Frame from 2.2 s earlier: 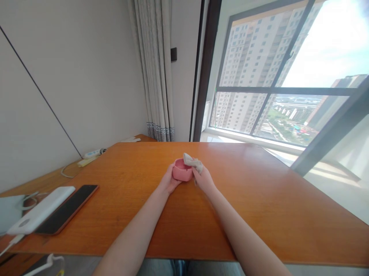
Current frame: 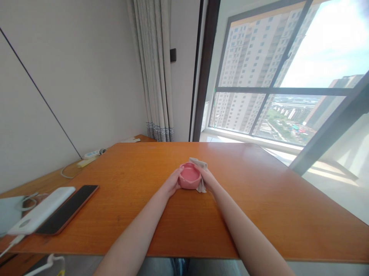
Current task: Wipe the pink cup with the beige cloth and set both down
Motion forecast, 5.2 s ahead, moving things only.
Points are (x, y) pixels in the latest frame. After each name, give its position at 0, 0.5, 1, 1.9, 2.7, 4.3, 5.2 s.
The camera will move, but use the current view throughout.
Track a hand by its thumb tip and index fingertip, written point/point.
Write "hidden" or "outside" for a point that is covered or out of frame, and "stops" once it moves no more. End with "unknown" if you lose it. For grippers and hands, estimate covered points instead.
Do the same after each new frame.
pink cup: (190, 176) (193, 180) (187, 170) (185, 168) (189, 171) (184, 169) (185, 169)
beige cloth: (201, 172) (202, 169) (198, 178) (195, 178) (201, 174) (195, 176) (196, 176)
left hand: (184, 167)/(187, 166) (183, 167)/(192, 170) (181, 163)/(184, 163) (181, 164)/(179, 162) (180, 163)/(182, 168) (183, 166)/(179, 166) (176, 163)/(178, 165)

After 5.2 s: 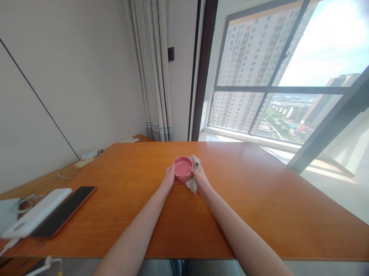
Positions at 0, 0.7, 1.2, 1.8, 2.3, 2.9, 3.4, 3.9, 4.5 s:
pink cup: (183, 169) (180, 168) (183, 169) (177, 164) (187, 169) (237, 165) (240, 167) stops
beige cloth: (194, 176) (191, 176) (194, 177) (189, 181) (192, 187) (188, 177) (189, 177) (179, 176) (188, 172)
left hand: (173, 163)/(177, 165) (178, 166)/(177, 167) (178, 166)/(179, 169) (172, 164)/(172, 164) (179, 165)/(183, 167) (195, 192)/(193, 185) (178, 168)/(177, 170) (154, 165)/(153, 165) (166, 174)/(166, 170)
right hand: (188, 167)/(189, 161) (188, 166)/(187, 163) (194, 163)/(186, 164) (190, 171)/(190, 168) (191, 169)/(191, 164) (243, 163)/(244, 164) (249, 167)/(246, 170) (215, 166)/(214, 157) (206, 176)/(206, 176)

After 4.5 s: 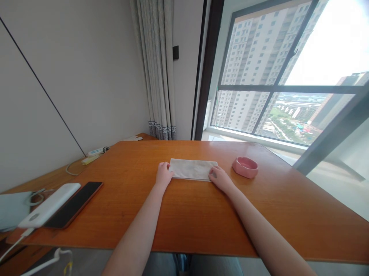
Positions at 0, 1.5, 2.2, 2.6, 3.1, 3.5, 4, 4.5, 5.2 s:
beige cloth: (193, 170) (195, 170) (190, 170) (187, 171) (188, 174) (190, 174) (189, 175) (210, 181) (273, 198)
left hand: (170, 172)/(170, 167) (176, 172)/(168, 173) (176, 162)/(174, 168) (193, 177)/(193, 165) (191, 180)/(197, 172) (194, 176)/(194, 170) (188, 177)/(184, 168) (195, 186)/(193, 174) (194, 187)/(193, 175)
right hand: (210, 174)/(210, 174) (217, 175)/(220, 177) (193, 179)/(197, 171) (191, 179)/(186, 176) (202, 172)/(199, 172) (201, 176)/(198, 170) (194, 175)/(197, 164) (218, 174)/(215, 161) (247, 177)/(245, 165)

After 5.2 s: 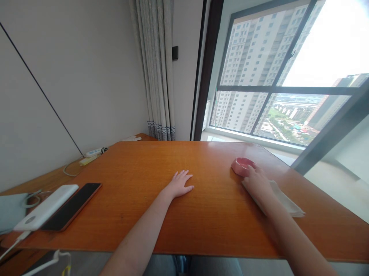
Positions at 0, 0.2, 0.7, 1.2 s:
left hand: (194, 188)/(193, 176) (191, 179)/(191, 171) (187, 182)/(190, 181) (187, 182)/(190, 181)
right hand: (247, 178)/(245, 166) (205, 175)/(199, 163) (185, 180)/(180, 176) (185, 179)/(180, 176)

